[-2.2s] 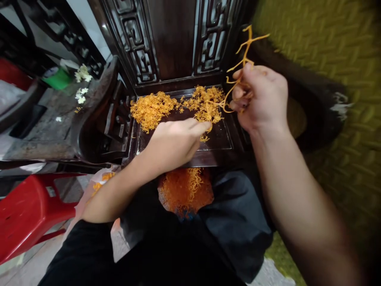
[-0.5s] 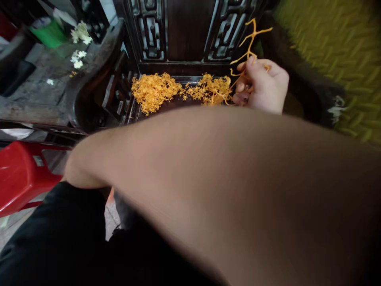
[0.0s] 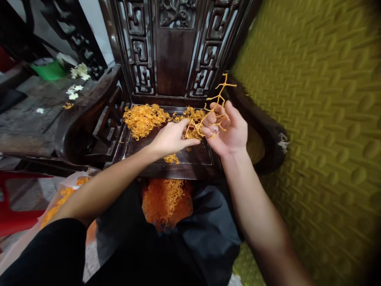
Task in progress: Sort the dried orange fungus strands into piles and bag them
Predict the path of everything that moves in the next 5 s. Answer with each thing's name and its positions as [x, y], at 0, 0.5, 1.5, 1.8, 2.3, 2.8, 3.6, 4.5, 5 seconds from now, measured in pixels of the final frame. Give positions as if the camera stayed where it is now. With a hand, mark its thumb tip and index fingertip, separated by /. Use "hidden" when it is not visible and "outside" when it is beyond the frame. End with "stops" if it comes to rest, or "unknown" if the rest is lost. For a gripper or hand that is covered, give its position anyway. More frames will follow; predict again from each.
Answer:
orange branching strand: [210, 114] [195, 122] [186, 130] [181, 132] [177, 126] [177, 127] [160, 147] [156, 150] [164, 148]
left hand: [197, 142]/[192, 130] [176, 127]/[177, 124] [184, 131]/[185, 118] [186, 128]/[185, 112] [182, 123]/[181, 118] [187, 126]/[179, 120] [162, 149]/[160, 145] [162, 159]/[157, 154] [159, 148]/[160, 144]
right hand: [229, 96]/[203, 106] [215, 114]/[227, 101] [189, 127]/[200, 117] [186, 128]/[192, 118] [185, 126]/[186, 124] [184, 127]/[182, 122] [195, 134]/[196, 132] [164, 148]/[166, 150] [163, 155]/[164, 149]

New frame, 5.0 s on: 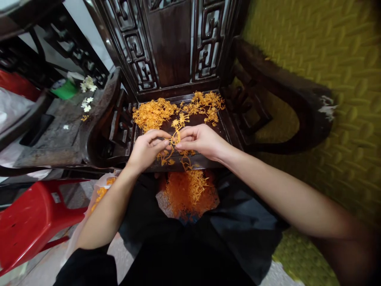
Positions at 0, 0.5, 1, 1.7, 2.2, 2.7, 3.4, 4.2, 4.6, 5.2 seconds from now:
orange branching strand: [175, 141] [171, 141] [169, 145] [173, 163] [174, 151] [162, 161] [159, 151] [169, 139] [176, 139] [173, 148]
left hand: [170, 142]/[170, 138] [169, 136]/[169, 138] [173, 140]/[163, 139] [173, 143]/[170, 152] [176, 142]/[171, 152] [169, 148]/[163, 157] [144, 118]/[143, 128] [119, 111]/[133, 136] [175, 143]/[168, 136] [172, 141]/[170, 146]
right hand: [175, 148]/[175, 142] [173, 143]/[171, 136] [176, 139]/[173, 141] [189, 137]/[188, 131] [172, 145]/[168, 130] [186, 127]/[191, 125] [178, 121]/[169, 120] [185, 119]/[184, 118] [183, 118]/[183, 115] [181, 134]/[180, 133]

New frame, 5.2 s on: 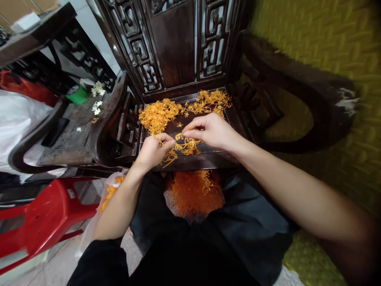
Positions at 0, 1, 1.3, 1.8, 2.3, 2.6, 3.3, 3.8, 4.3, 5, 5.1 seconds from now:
orange branching strand: [176, 147] [172, 148] [161, 142] [157, 146] [168, 137] [173, 139] [174, 147] [172, 150] [169, 155] [144, 139] [145, 139]
left hand: [175, 140]/[173, 145] [173, 147]/[169, 155] [167, 130]/[165, 134] [166, 138]/[163, 144] [172, 134]/[170, 138] [174, 135]/[168, 141] [173, 146]/[171, 152] [171, 148]/[169, 154] [176, 152]/[173, 160] [136, 119]/[140, 130] [135, 119]/[140, 130]
right hand: [183, 134]/[183, 133] [238, 70]/[238, 81] [183, 121]/[182, 119] [205, 105]/[209, 109] [180, 123]/[182, 131] [189, 109]/[197, 119] [186, 119]/[196, 128] [182, 134]/[191, 141] [183, 130]/[186, 135] [187, 138]/[191, 134] [186, 140]/[190, 135]

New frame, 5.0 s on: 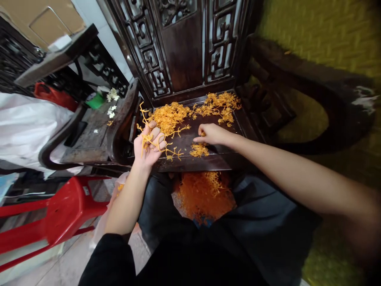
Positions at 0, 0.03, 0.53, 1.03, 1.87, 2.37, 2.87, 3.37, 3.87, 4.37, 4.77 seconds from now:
orange branching strand: [156, 139] [156, 139] [190, 163] [206, 198] hidden hidden hidden hidden hidden hidden hidden
orange branching strand with flower tufts: [221, 106] [221, 106] [212, 106] [216, 105] [342, 8] [314, 37] [257, 96] hidden [101, 139] [164, 148] [188, 143]
small tangled orange sprig: hidden hidden hidden hidden [262, 84] [199, 96] [197, 101] stops
left hand: [150, 121]/[153, 131] [149, 121]/[152, 131] [201, 162]/[200, 162] [210, 198]/[213, 188] [249, 95]/[245, 88] [205, 99]/[200, 87] [202, 125]/[202, 126] [199, 134]/[197, 137] [179, 136]/[181, 147] [188, 145]/[187, 157] [196, 146]/[191, 157]
right hand: [195, 140]/[200, 136] [194, 141]/[199, 137] [220, 112]/[222, 110] [234, 109]/[235, 102] unknown

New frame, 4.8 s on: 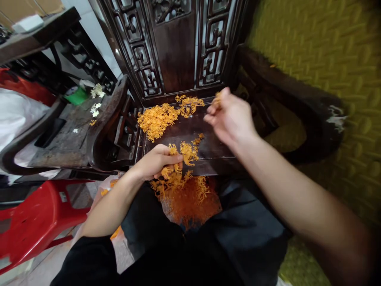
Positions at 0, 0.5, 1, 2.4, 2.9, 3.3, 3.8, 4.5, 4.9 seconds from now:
orange branching strand with flower tufts: [171, 171] [172, 155] [173, 171] [176, 166] [171, 160] [182, 152] [192, 148] [180, 149] [182, 149]
left hand: [185, 155]/[180, 166] [179, 137]/[173, 151] [192, 155]/[186, 164] [169, 133]/[158, 137] [171, 128]/[160, 134] [160, 120]/[156, 124] [181, 128]/[173, 117] [165, 123]/[152, 128] [155, 122]/[151, 121]
right hand: [212, 89]/[205, 109] [185, 134]/[189, 142] [198, 127]/[191, 129] [199, 107]/[198, 110] [175, 134]/[179, 139] [199, 108]/[203, 112] [185, 125]/[184, 122] [225, 89]/[216, 108] [182, 133]/[181, 130]

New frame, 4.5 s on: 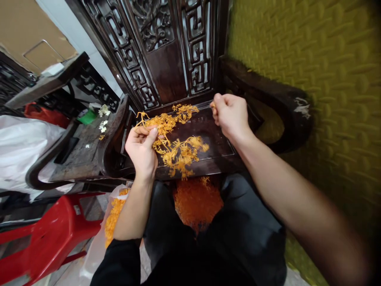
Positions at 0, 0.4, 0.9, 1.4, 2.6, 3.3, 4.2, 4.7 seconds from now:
orange branching strand with flower tufts: [176, 149] [178, 150] [180, 150] [177, 149] [159, 174] [159, 166] [165, 169] [164, 173]
left hand: [161, 129]/[151, 134] [154, 130]/[150, 129] [159, 128]/[158, 123] [173, 142]/[170, 139] [160, 137]/[157, 139] [174, 148]/[170, 152] [181, 158]/[178, 162] [179, 153]/[175, 157]
right hand: [206, 97]/[204, 112] [176, 136]/[176, 134] [179, 135]/[184, 141] [176, 127]/[179, 131] [194, 113]/[194, 119] [191, 117]/[200, 119] [175, 131]/[177, 136] [194, 104]/[188, 113]

